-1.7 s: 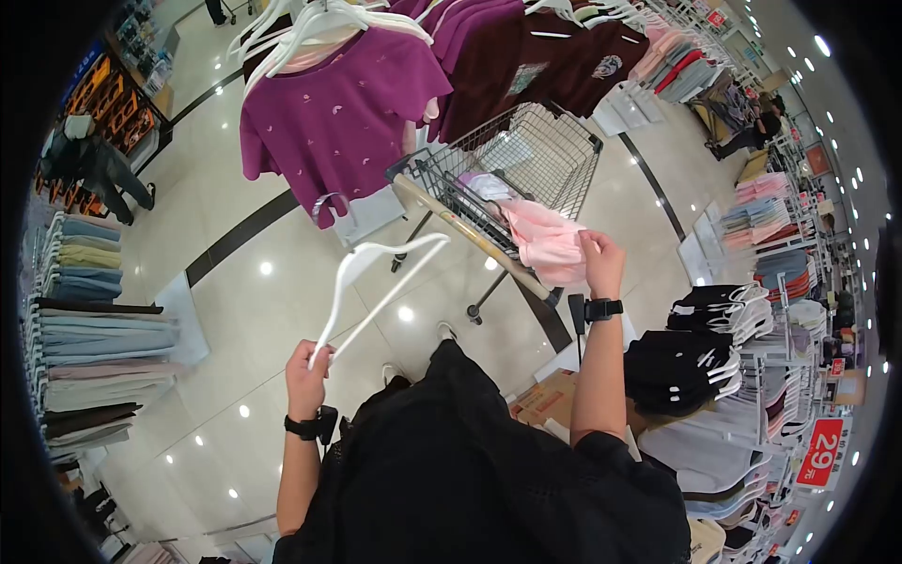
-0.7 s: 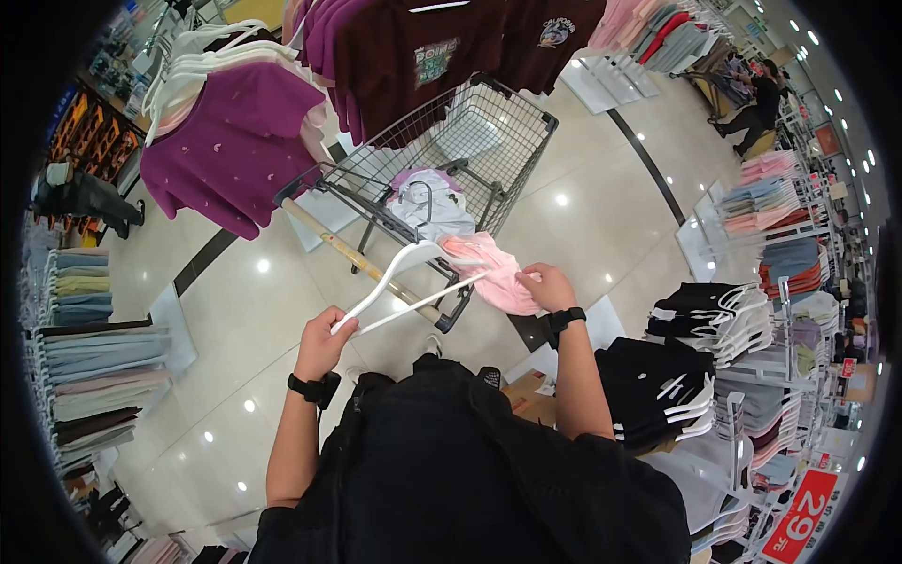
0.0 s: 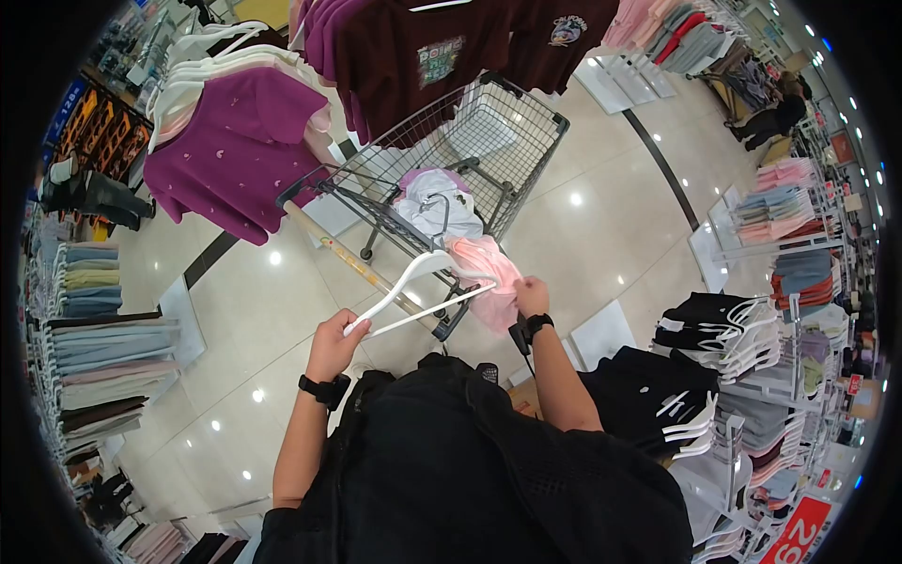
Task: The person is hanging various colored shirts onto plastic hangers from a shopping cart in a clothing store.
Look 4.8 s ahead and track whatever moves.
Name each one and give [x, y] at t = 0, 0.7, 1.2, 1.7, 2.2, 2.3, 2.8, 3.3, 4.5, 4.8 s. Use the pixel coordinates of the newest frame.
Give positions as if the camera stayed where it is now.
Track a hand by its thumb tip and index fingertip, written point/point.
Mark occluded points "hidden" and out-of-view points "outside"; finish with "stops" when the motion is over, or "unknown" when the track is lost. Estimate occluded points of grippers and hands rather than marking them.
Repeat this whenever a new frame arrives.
white plastic hanger: [428, 278] [345, 294] [82, 304] [84, 366] [117, 320] [119, 303] [146, 161] [172, 111] [172, 90] [172, 90]
pink T-shirt: [488, 278] [441, 260] [279, 326] [232, 353] [201, 336] [198, 333] [213, 226] [237, 165] [231, 146] [231, 146]
left hand: [366, 322]/[361, 330] [280, 344]/[271, 348] [148, 364]/[155, 335] [183, 382]/[179, 373] [99, 379]/[110, 380] [94, 362]/[105, 366] [116, 229]/[122, 218] [142, 178]/[144, 176] [151, 105]/[153, 94] [170, 99]/[170, 92]
right hand: [516, 279]/[519, 286] [419, 247]/[427, 266] [139, 348]/[145, 341] [114, 397]/[117, 391] [169, 301]/[175, 298] [175, 279]/[181, 277] [192, 154]/[197, 132] [210, 99]/[214, 89] [264, 144]/[275, 142] [265, 178]/[272, 179]

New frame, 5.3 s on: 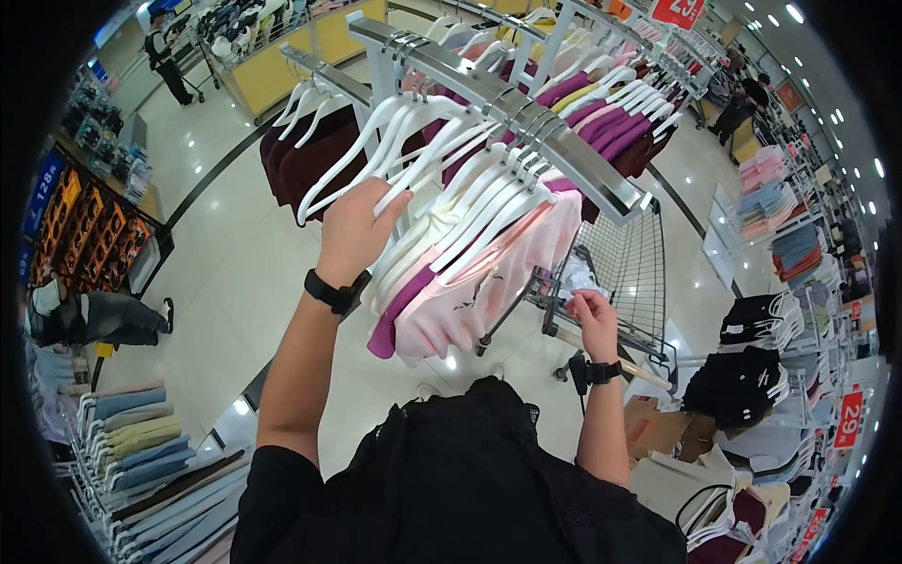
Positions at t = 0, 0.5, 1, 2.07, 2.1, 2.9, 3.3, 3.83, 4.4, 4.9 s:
white plastic hanger: [444, 145] [436, 137] hidden [516, 388] [517, 384] [530, 391] [593, 436] [657, 521] [715, 503] [748, 413]
white T-shirt with small lettering: [581, 278] [581, 278] [581, 278] [569, 290] [569, 290] [616, 280] [699, 319] [693, 449] [713, 448] [702, 396]
left hand: [405, 194]/[386, 203] [400, 190]/[390, 198] [357, 303]/[351, 312] [501, 433]/[499, 447] [504, 430]/[502, 445] [497, 447]/[494, 454] [533, 497]/[535, 491] [591, 543]/[579, 536] [631, 485]/[624, 470] [668, 428]/[667, 418]
right hand: [577, 297]/[572, 295] [587, 307]/[582, 304] [654, 281]/[648, 280] [588, 291]/[592, 282] [586, 291]/[589, 282] [644, 268]/[645, 264] [721, 297]/[721, 294] [700, 474]/[701, 465] [730, 456]/[723, 454] [766, 380]/[757, 379]

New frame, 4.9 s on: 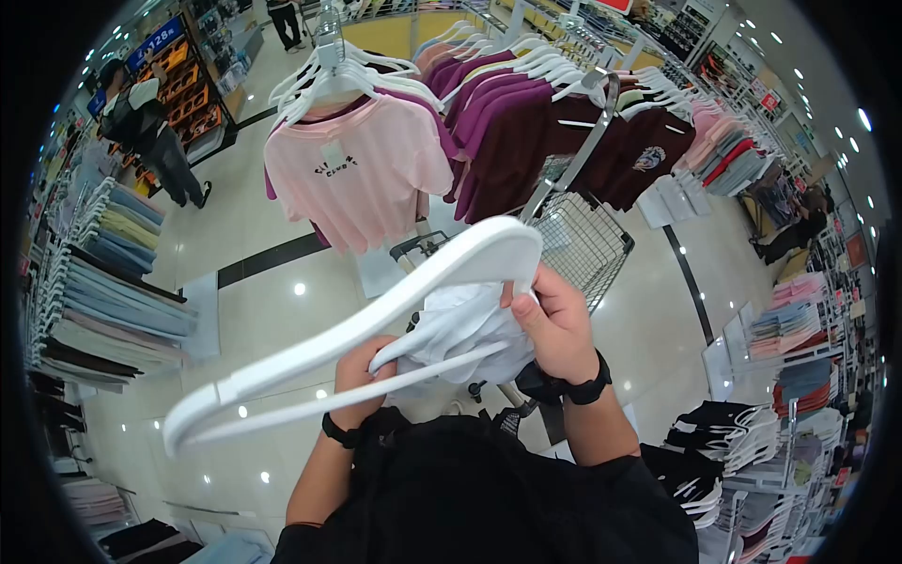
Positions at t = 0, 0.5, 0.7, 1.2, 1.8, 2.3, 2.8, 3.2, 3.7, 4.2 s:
white plastic hanger: [409, 303] [316, 228] [254, 168] [189, 142] [277, 213] [361, 182] [347, 176] [312, 186] [293, 194] [268, 229]
white T-shirt with small lettering: [451, 336] [392, 289] [323, 258] [213, 226] [273, 259] [312, 218] [309, 203] [284, 198] [266, 254] [264, 274]
left hand: [400, 362]/[403, 346] [359, 285]/[359, 268] [273, 262]/[272, 251] [182, 235]/[191, 219] [236, 250]/[233, 247] [264, 191]/[276, 196] [288, 163]/[289, 157] [281, 183]/[273, 169] [245, 211]/[239, 202] [206, 254]/[200, 246]
right hand: [506, 300]/[500, 302] [380, 237]/[382, 236] [293, 206]/[300, 205] [207, 168]/[215, 163] [315, 214]/[314, 202] [427, 193]/[424, 186] [390, 202]/[389, 187] [358, 204]/[358, 191] [320, 229]/[331, 215] [351, 216]/[346, 217]

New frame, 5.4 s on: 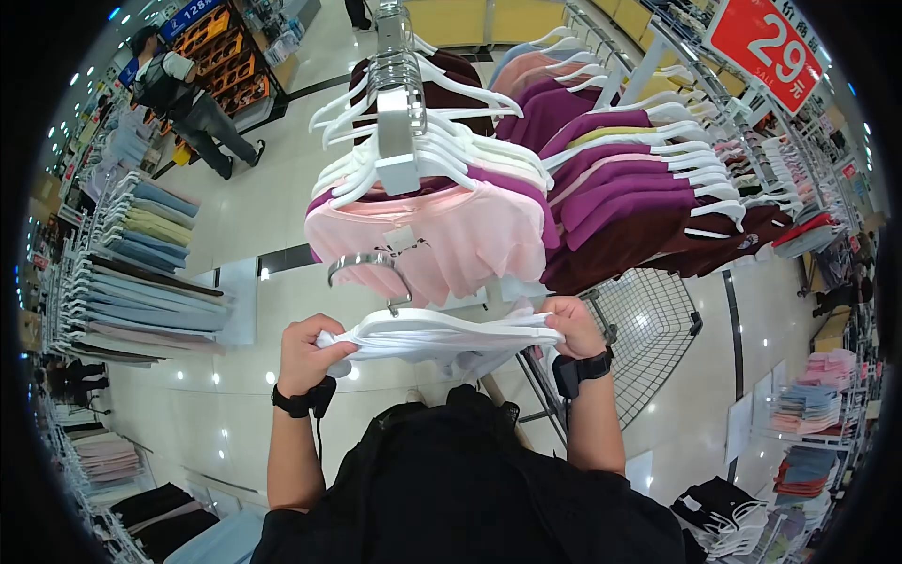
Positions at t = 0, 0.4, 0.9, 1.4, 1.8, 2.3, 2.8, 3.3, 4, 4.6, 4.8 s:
white plastic hanger: [416, 326] [443, 318] [435, 292] [451, 317] [433, 272] [427, 247] [440, 283] [422, 210] [411, 187] stops
white T-shirt with small lettering: [451, 343] [461, 335] [456, 321] [462, 327] [429, 318] [433, 294] [445, 305] [431, 279] [424, 255] stops
left hand: [355, 346]/[342, 339] [371, 342]/[353, 334] [370, 325]/[354, 321] [376, 337]/[360, 328] [350, 306]/[338, 297] [365, 283]/[358, 275] [378, 312]/[365, 309] [323, 272]/[325, 274] [277, 155]/[277, 149] [354, 128]/[348, 125] [349, 123]/[347, 121]
right hand: [540, 316]/[547, 327] [553, 270]/[556, 291] [546, 284]/[553, 285] [550, 297]/[558, 294] [528, 292]/[533, 269] [512, 263]/[512, 252] [528, 295]/[538, 284] [516, 236]/[526, 225] [549, 280]/[551, 281] [476, 313]/[477, 311] [476, 313]/[476, 312]

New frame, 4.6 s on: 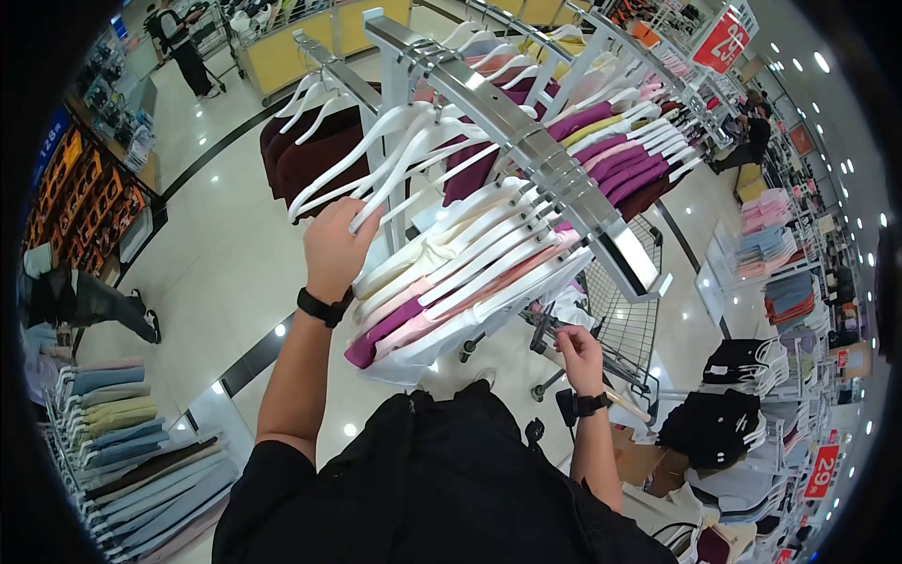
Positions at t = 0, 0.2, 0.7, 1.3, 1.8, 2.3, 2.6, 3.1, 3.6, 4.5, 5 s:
white plastic hanger: [423, 155] [451, 163] [466, 324] [474, 415] [510, 415] [516, 398] [525, 391] [502, 428] [524, 435] [578, 389] [577, 388]
white T-shirt with gold hearts: [571, 306] [571, 306] [571, 306] [571, 306] [569, 305] [568, 309] [587, 314] [635, 366] [681, 412] [628, 342] [591, 341]
left hand: [377, 214]/[365, 213] [395, 214]/[383, 211] [336, 327]/[330, 330] [441, 445]/[431, 456] [484, 456]/[478, 469] [494, 447]/[488, 457] [494, 437]/[487, 445] [459, 459]/[448, 467] [473, 462]/[464, 469] [531, 450]/[529, 467] [549, 459]/[549, 471]
right hand: [561, 335]/[558, 333] [560, 335]/[557, 334] [640, 308]/[636, 308] [616, 316]/[615, 319] [570, 313]/[570, 305] [580, 328]/[585, 319] [614, 334]/[615, 335] [659, 382]/[654, 381] [723, 424]/[721, 423] [630, 316]/[629, 309] [577, 353]/[582, 350]

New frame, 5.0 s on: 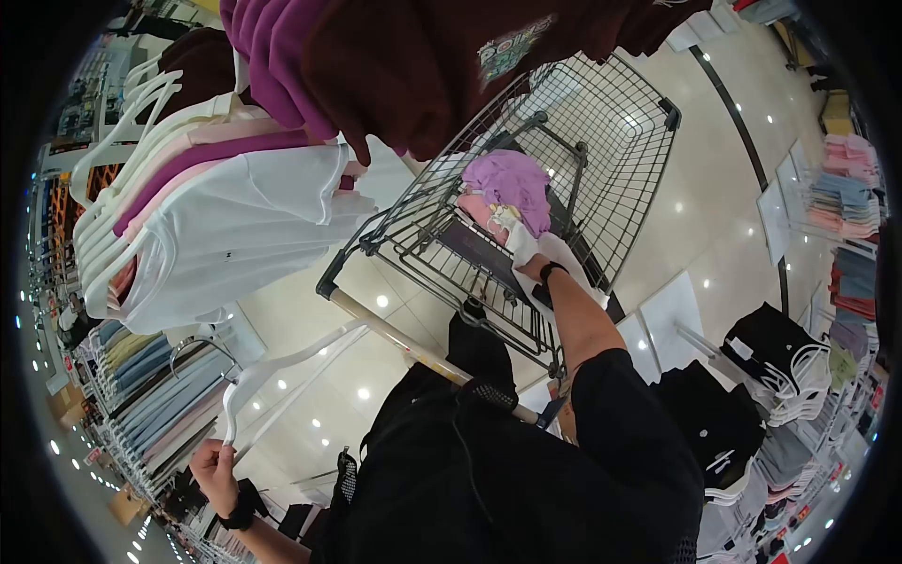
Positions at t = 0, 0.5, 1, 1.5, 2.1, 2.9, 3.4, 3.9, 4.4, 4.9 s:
white plastic hanger: [271, 384] [289, 360] [332, 373] [341, 423] [316, 444] [297, 432] [264, 415] [277, 488] [288, 515] [241, 527]
white T-shirt with gold hearts: [543, 257] [542, 261] [397, 491] [362, 510] [323, 540] [330, 554] [354, 525] [356, 552] outside [302, 513]
left hand: [223, 443]/[228, 453] [249, 426]/[254, 436] [316, 410]/[329, 419] [341, 453]/[351, 445] [293, 466]/[293, 458] [294, 489]/[295, 485] [276, 476]/[279, 474] [268, 519]/[271, 510] [297, 531]/[304, 530] [263, 539]/[278, 540]
right hand: [511, 271]/[529, 266] [512, 243]/[522, 242] [391, 468]/[394, 453] [339, 477]/[342, 465] [456, 474]/[463, 466] [358, 440]/[355, 433] [451, 435]/[444, 408] [385, 497]/[383, 480] [315, 535]/[323, 522] [378, 490]/[385, 482]

